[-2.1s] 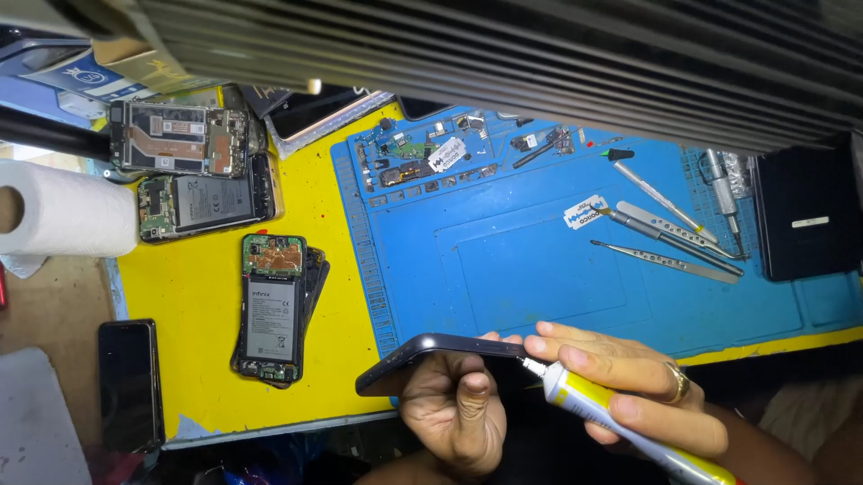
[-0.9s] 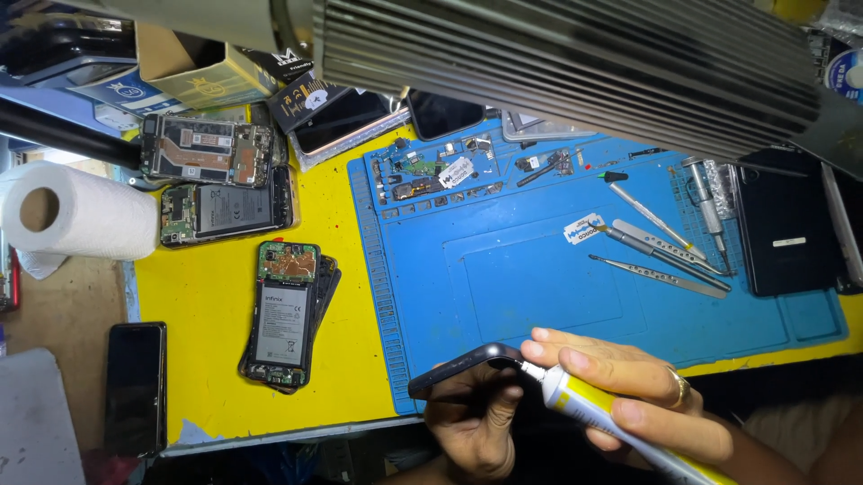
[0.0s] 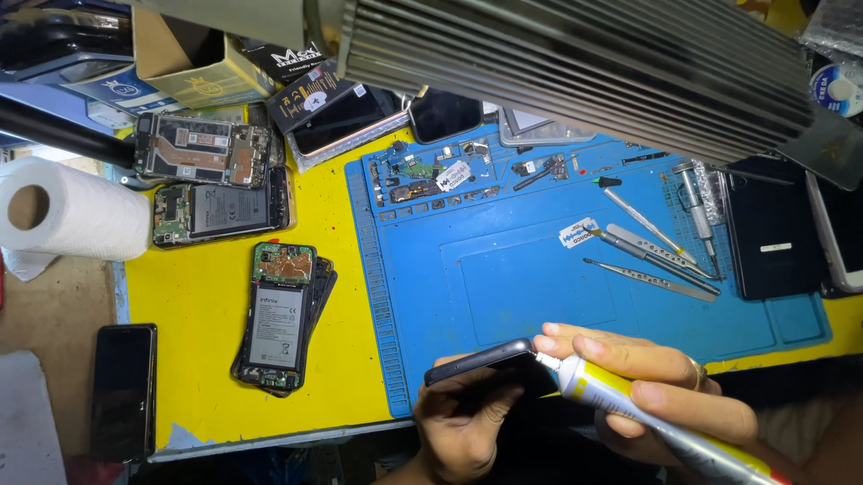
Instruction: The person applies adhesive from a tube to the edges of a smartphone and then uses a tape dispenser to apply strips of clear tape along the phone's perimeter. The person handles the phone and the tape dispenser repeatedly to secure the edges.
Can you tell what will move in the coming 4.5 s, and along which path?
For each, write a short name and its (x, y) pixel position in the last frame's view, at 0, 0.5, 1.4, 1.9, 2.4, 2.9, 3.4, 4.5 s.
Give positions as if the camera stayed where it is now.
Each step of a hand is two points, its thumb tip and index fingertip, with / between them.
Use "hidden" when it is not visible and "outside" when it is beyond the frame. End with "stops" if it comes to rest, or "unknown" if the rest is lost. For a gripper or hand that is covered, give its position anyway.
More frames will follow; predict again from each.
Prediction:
black smartphone: (491, 370) (494, 363) (493, 355) (477, 348) (460, 315) (441, 284) (450, 304) (443, 314)
silver and yellow adhesive tube: (654, 422) (691, 405) (690, 320) (700, 256) (634, 261) (607, 271) (554, 284) (566, 266)
left hand: (516, 386)/(499, 366) (510, 380)/(488, 353) (508, 370)/(499, 362) (485, 346)/(471, 337) (449, 301)/(453, 281) (421, 274)/(415, 248) (458, 307)/(435, 273) (442, 312)/(424, 284)
right hand: (618, 420)/(643, 402) (632, 398)/(647, 371) (680, 334)/(635, 315) (702, 232)/(679, 254) (616, 254)/(593, 272) (575, 284)/(559, 283) (529, 286)/(584, 299) (636, 258)/(622, 224)

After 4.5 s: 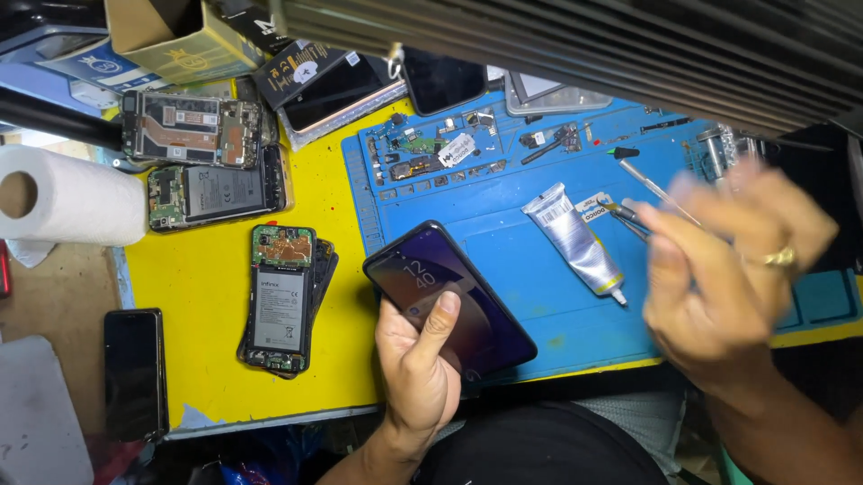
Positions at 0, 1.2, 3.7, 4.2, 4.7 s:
black smartphone: (450, 300) (443, 321) (332, 445) (356, 381) (373, 335)
grey tape dispenser: hidden outside (369, 276) (422, 212) (436, 211)
left hand: (448, 298)/(430, 269) (457, 329)/(434, 311) (342, 447)/(307, 405) unknown
right hand: (661, 243)/(644, 204) (483, 346)/(487, 308) (454, 366)/(436, 340) (499, 309)/(482, 268) (503, 323)/(493, 277)

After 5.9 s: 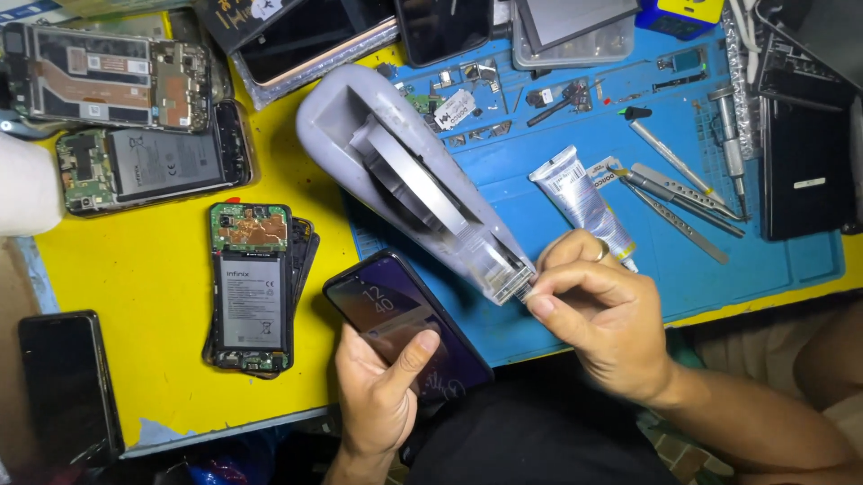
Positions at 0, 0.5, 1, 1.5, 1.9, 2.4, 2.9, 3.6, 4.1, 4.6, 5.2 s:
black smartphone: (409, 327) (417, 335) (442, 361) (438, 372) (436, 373) (442, 370) (437, 363) (435, 389) (437, 390) (439, 392) (415, 348)
strip of clear tape: (523, 287) (527, 289) (510, 337) (493, 384) (488, 387) (489, 382) (483, 377) (472, 399) (452, 392) hidden hidden
left hand: (431, 335)/(394, 290) (439, 343)/(406, 290) (464, 372)/(437, 317) (470, 388)/(440, 339) (468, 392)/(438, 350) (474, 394)/(446, 368) (470, 390)/(447, 367) (449, 402)/(438, 350) (436, 393)/(446, 366) (430, 388)/(443, 345) (410, 372)/(428, 345)
right hand: (531, 300)/(530, 297) (535, 302)/(536, 301) (540, 316)/(540, 319) (503, 404)/(516, 388) (494, 406)/(510, 390) (493, 397)/(512, 387) (483, 392)/(510, 380) (483, 409)/(485, 409) (456, 394)/(461, 390) (445, 385)/(439, 356) (468, 381)/(471, 356)

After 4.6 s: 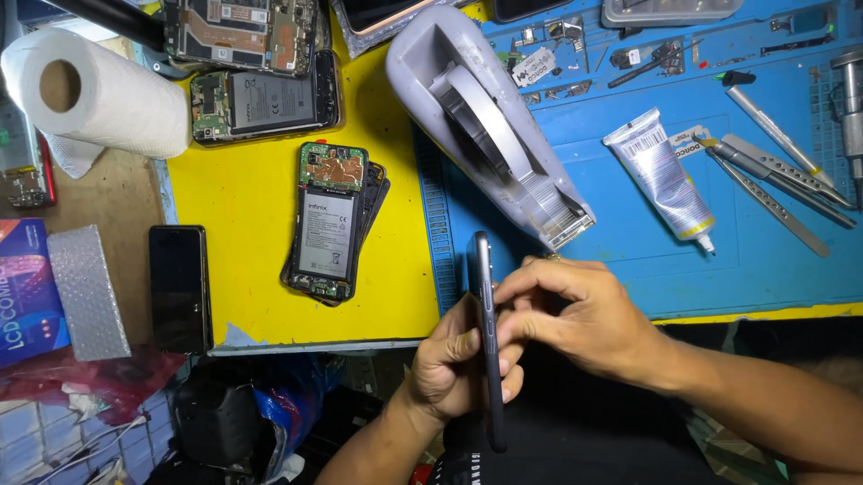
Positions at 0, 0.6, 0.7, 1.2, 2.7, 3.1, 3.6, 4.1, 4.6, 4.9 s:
black smartphone: (487, 339) (470, 289) (491, 293) (574, 305) (509, 306) (515, 257) (567, 243) (566, 253) (578, 262) (586, 258)
silver and yellow adhesive tube: (661, 178) (661, 178) (661, 178) (661, 178) (661, 178) (661, 178) (659, 173) (862, 212) (859, 291) (853, 299)
grey tape dispenser: (485, 128) (485, 128) (485, 128) (485, 128) (439, 72) (434, 56) stops
left hand: (479, 333)/(496, 298) (464, 305)/(483, 288) (459, 343)/(497, 278) (557, 351)/(547, 276) (513, 265)/(517, 246) (521, 223)/(526, 205) (570, 233)/(563, 213) (562, 233)/(554, 228) (574, 247)/(565, 241) (584, 248)/(571, 241)
right hand: (494, 328)/(492, 302) (517, 330)/(524, 307) (545, 329)/(552, 310) (576, 324)/(561, 292) (531, 137)/(522, 56) (617, 116)/(632, 54) (655, 224)/(671, 151) (831, 223)/(753, 211) (791, 283)/(799, 246) (788, 291)/(797, 260)

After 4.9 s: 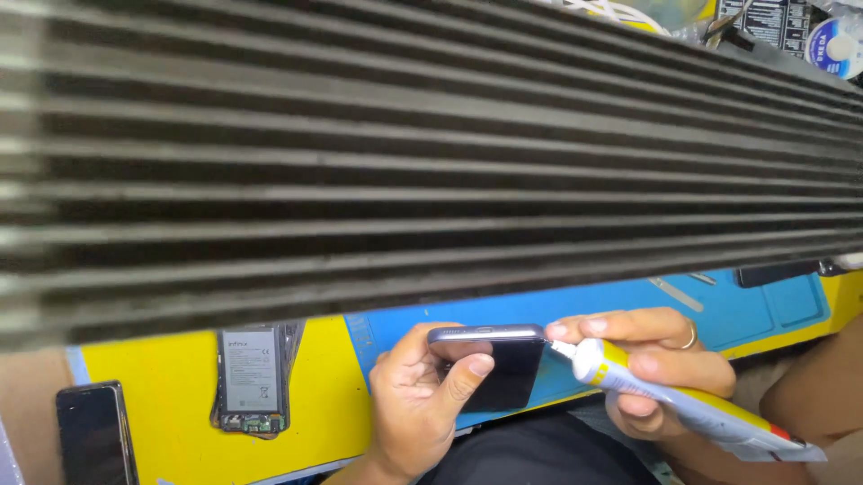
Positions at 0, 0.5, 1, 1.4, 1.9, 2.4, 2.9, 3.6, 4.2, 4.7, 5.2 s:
black smartphone: (491, 364) (492, 366) (492, 368) (494, 368) (494, 372) (492, 373) (489, 372) (492, 372) (499, 374) (496, 391) (502, 416)
silver and yellow adhesive tube: (688, 403) (686, 406) (691, 412) (696, 413) (690, 417) (676, 424) (662, 419) (658, 431) (636, 453) (674, 379) (663, 371)
left hand: (486, 358)/(476, 346) (490, 365)/(476, 347) (498, 371)/(479, 351) (505, 373)/(486, 351) (514, 378)/(495, 355) (518, 379)/(502, 357) (518, 376)/(504, 357) (524, 377)/(508, 360) (520, 377)/(507, 358) (502, 411)/(477, 397) (504, 430)/(481, 412)
right hand: (643, 397)/(643, 367) (644, 397)/(645, 373) (640, 402)/(633, 380) (625, 399)/(621, 377) (616, 408)/(617, 388) (610, 419)/(607, 399) (598, 417)/(593, 395) (593, 427)/(588, 401) (585, 456)/(573, 418) (649, 402)/(634, 337) (660, 379)/(617, 344)

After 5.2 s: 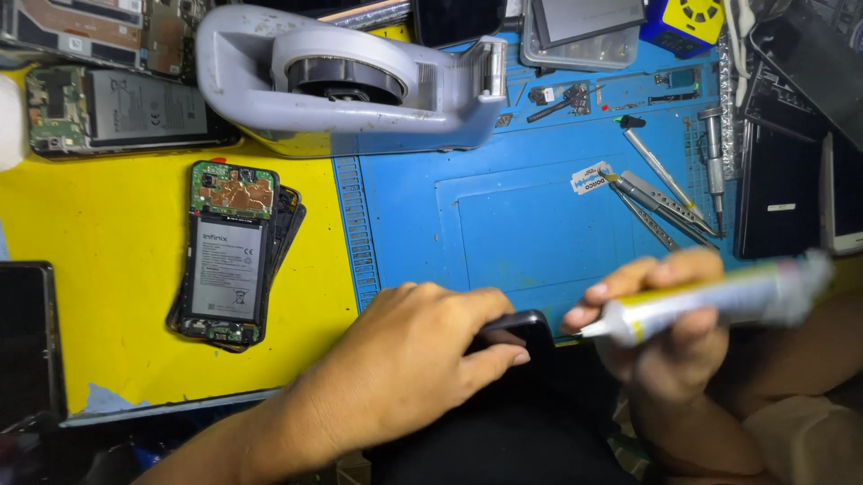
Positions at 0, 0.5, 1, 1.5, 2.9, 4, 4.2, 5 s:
black smartphone: (516, 342) (449, 307) (452, 276) (422, 293) (429, 328) (438, 345) (441, 346) (455, 353)
silver and yellow adhesive tube: (708, 300) (614, 203) (683, 360) (691, 406) (684, 413) (667, 421) (667, 423) (668, 434)
left hand: (519, 355)/(492, 339) (437, 258)/(442, 249) (426, 264)/(410, 214) (382, 291)/(386, 258) (410, 343)/(407, 313) (472, 359)/(420, 332) (478, 362)/(422, 339) (504, 364)/(474, 340)
right hand: (702, 308)/(653, 278) (619, 185)/(575, 192) (641, 370)/(648, 330) (634, 406)/(647, 382) (626, 404)/(646, 380) (610, 413)/(635, 388) (612, 419)/(638, 394) (615, 425)/(647, 404)

